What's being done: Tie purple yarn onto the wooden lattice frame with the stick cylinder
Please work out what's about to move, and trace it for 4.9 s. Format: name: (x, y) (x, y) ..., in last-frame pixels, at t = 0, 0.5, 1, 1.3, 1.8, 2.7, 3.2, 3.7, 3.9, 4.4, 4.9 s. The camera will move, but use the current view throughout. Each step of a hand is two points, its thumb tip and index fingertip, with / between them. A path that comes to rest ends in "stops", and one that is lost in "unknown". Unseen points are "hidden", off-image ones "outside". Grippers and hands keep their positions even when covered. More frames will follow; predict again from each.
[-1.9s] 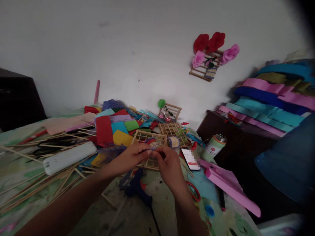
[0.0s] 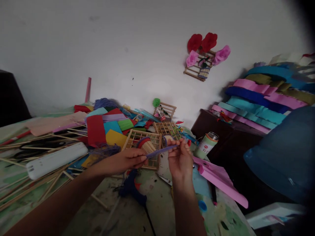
purple yarn: (161, 151) (166, 152) (149, 142) (136, 145) (138, 144) (142, 154) (142, 150) (145, 150) (144, 150) (144, 150) (117, 156)
left hand: (148, 158)/(145, 167) (144, 159)/(143, 171) (141, 142)/(140, 147) (139, 138)/(139, 142) (142, 141)/(143, 145) (143, 151)/(149, 146) (144, 149)/(143, 156) (145, 150)/(143, 157) (146, 150)/(142, 157) (143, 143)/(138, 152) (135, 136)/(132, 145)
right hand: (184, 139)/(181, 141) (195, 141)/(193, 144) (182, 141)/(184, 143) (165, 141)/(165, 140) (139, 149)/(134, 153) (142, 152)/(143, 162) (144, 149)/(141, 157) (145, 148)/(144, 153) (146, 148)/(145, 151) (159, 151)/(158, 153) (176, 192)/(173, 183)

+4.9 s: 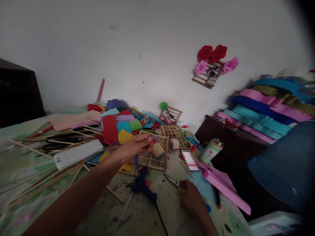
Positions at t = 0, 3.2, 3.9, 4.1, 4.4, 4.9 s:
purple yarn: (139, 155) (146, 147) (150, 141) (159, 143) (161, 148) (161, 151)
red and yellow handled scissors: (179, 187) (172, 166) (178, 178) (182, 187) stops
left hand: (155, 138)/(150, 145) (155, 137)/(150, 145) (155, 138)/(149, 146) (160, 144)/(153, 153) (163, 147)/(156, 156) (164, 151)/(158, 159)
right hand: (183, 193)/(179, 184) (164, 157)/(163, 153) (177, 180)/(177, 173) (158, 159)/(158, 155) (160, 156)/(158, 159) (159, 161)/(157, 162)

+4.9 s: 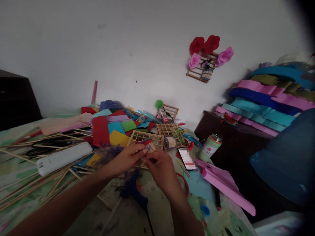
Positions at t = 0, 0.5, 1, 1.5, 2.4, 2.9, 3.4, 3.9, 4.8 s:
purple yarn: (147, 150) (150, 150) (149, 147) (147, 151) (139, 148) (134, 147) (134, 140) (131, 137) (127, 128)
right hand: (145, 160)/(143, 162) (151, 154)/(151, 156) (149, 152)/(151, 146) (149, 151)/(147, 151) (181, 144)/(181, 148) (180, 143)/(179, 147) (174, 143)/(174, 147) (160, 145)/(159, 148) (161, 146)/(162, 146)

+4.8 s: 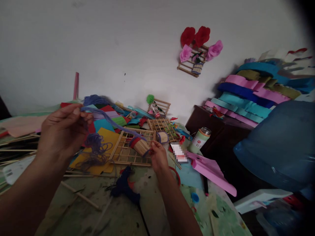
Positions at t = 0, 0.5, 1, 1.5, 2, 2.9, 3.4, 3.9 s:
purple yarn: (114, 125) (123, 174) (122, 175) (121, 173) (121, 170) (130, 158) (136, 160) (140, 160)
left hand: (85, 112)/(82, 106) (138, 160)/(137, 165) (135, 158)/(140, 155) (131, 156)/(133, 156) (132, 155)/(130, 158) (138, 147)/(138, 151) (142, 151)/(146, 147) (143, 154)/(141, 162)
right hand: (152, 142)/(153, 142) (131, 157)/(129, 147) (132, 156)/(129, 162) (134, 159)/(129, 166) (134, 156)/(131, 165) (138, 149)/(135, 157) (148, 145)/(144, 148) (150, 145)/(146, 145)

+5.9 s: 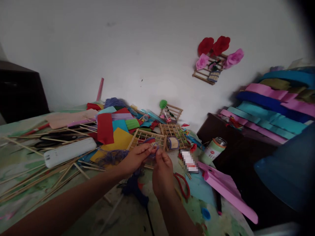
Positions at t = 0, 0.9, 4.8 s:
purple yarn: (153, 151) (136, 139) (132, 141)
red and yellow handled scissors: (181, 185) hidden (165, 167)
left hand: (156, 148)/(150, 156) (138, 132)/(138, 138) (140, 130)/(138, 139)

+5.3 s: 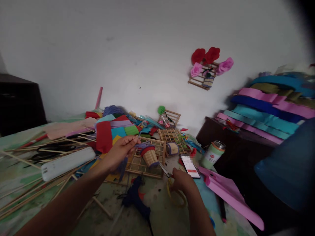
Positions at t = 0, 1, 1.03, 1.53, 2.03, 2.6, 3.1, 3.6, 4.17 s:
purple yarn: (133, 149) (159, 163) (159, 163) (159, 166) (164, 167) (168, 167) (171, 169) (167, 172) (168, 167)
red and yellow handled scissors: (172, 181) (177, 188) stops
left hand: (140, 139)/(139, 145) (158, 166)/(150, 176) (158, 166)/(150, 176) (158, 166)/(154, 176) (158, 169)/(153, 179) (140, 164)/(144, 167) (136, 170)/(140, 174) (169, 183)/(166, 181) (161, 167)/(158, 176)
right hand: (174, 191)/(173, 177) (158, 161)/(150, 155) (158, 161)/(150, 155) (154, 165)/(150, 156) unknown

